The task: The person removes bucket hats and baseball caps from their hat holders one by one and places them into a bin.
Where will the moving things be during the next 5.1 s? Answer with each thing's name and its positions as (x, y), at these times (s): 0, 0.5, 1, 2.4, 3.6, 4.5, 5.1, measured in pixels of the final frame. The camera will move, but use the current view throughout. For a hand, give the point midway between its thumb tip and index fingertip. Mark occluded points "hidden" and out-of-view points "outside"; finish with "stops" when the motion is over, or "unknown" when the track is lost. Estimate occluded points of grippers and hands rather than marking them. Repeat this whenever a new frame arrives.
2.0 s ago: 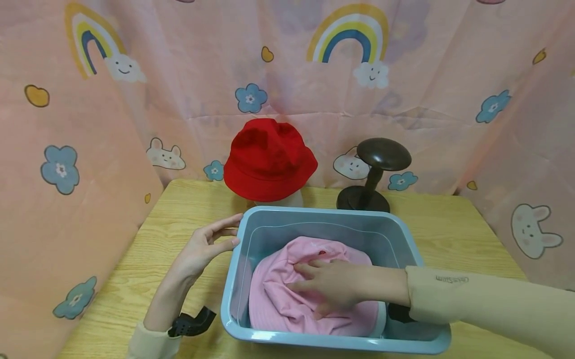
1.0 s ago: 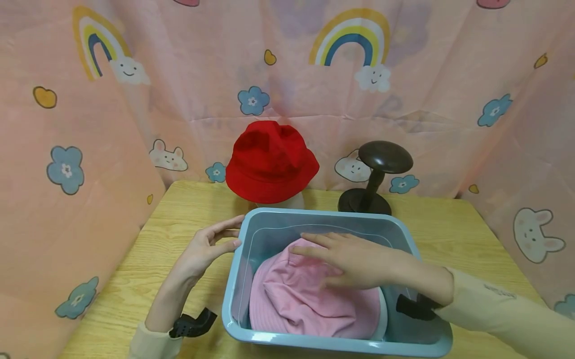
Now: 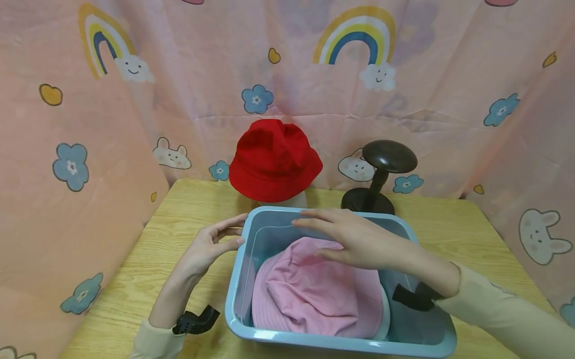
right hand: (312, 240) (307, 224) (303, 209) (281, 149) (276, 128) (278, 134) (280, 135)

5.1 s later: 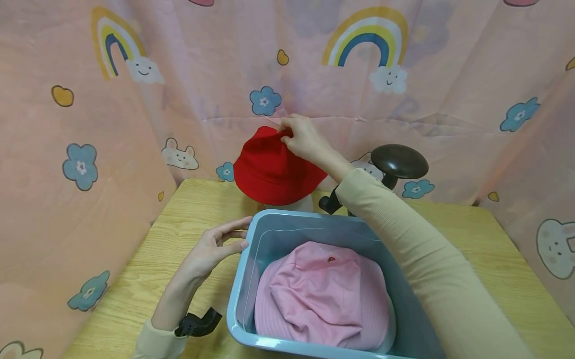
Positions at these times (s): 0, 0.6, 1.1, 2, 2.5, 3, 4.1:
red bucket hat: (279, 166) (283, 163) (289, 162) (305, 166) (314, 178) (326, 205) (337, 255)
right hand: (287, 137) (293, 129) (302, 125) (324, 125) (336, 136) (350, 158) (364, 210)

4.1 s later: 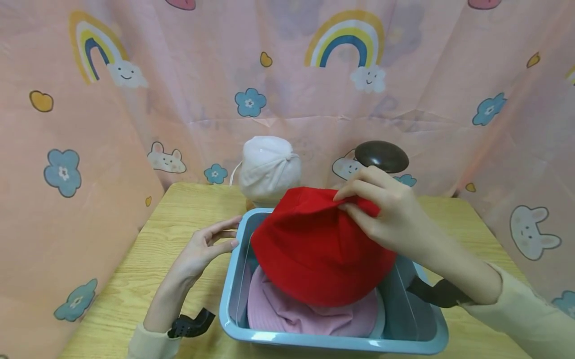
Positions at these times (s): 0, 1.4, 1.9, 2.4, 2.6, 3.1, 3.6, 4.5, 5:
red bucket hat: (321, 246) (310, 275) (308, 288) (310, 283) (310, 281) (305, 283) (305, 283) (308, 285) (310, 291)
right hand: (346, 204) (344, 271) (344, 271) (337, 248) (332, 246) (322, 261) (321, 277) (314, 291) (314, 299)

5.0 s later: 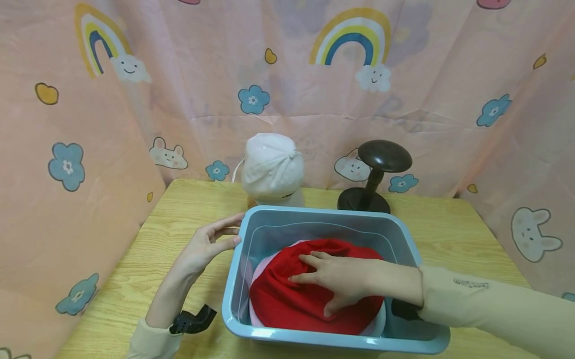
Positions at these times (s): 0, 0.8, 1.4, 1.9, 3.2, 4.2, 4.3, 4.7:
right hand: (316, 297) (313, 291) (316, 269) (318, 257) (311, 205) (307, 174) (306, 171) (305, 166)

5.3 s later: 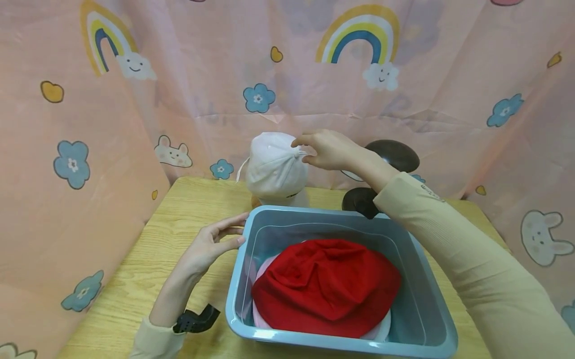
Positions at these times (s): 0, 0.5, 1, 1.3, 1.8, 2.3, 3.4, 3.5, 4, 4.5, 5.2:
white baseball cap: (277, 168) (277, 168) (277, 168) (277, 167) (276, 168) (279, 168) (276, 158) (278, 157) (272, 150) (276, 147) (286, 144)
right hand: (306, 155) (301, 155) (295, 157) (294, 157) (296, 155) (300, 150) (291, 123) (291, 122) (289, 111) (298, 107) (318, 99)

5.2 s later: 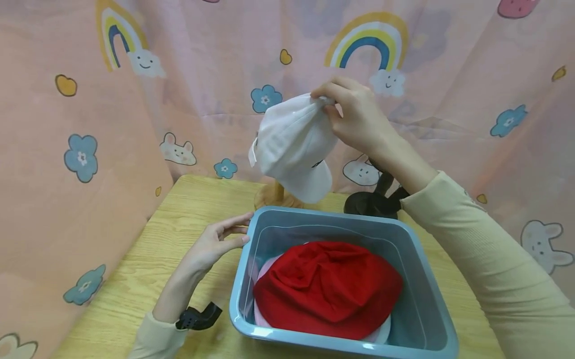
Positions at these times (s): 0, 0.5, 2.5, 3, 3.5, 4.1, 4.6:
white baseball cap: (296, 146) (309, 148) (363, 216) (386, 240) (376, 259) (352, 270) (332, 283)
right hand: (328, 103) (348, 102) (429, 175) (436, 188) (425, 210) (370, 222) (338, 245)

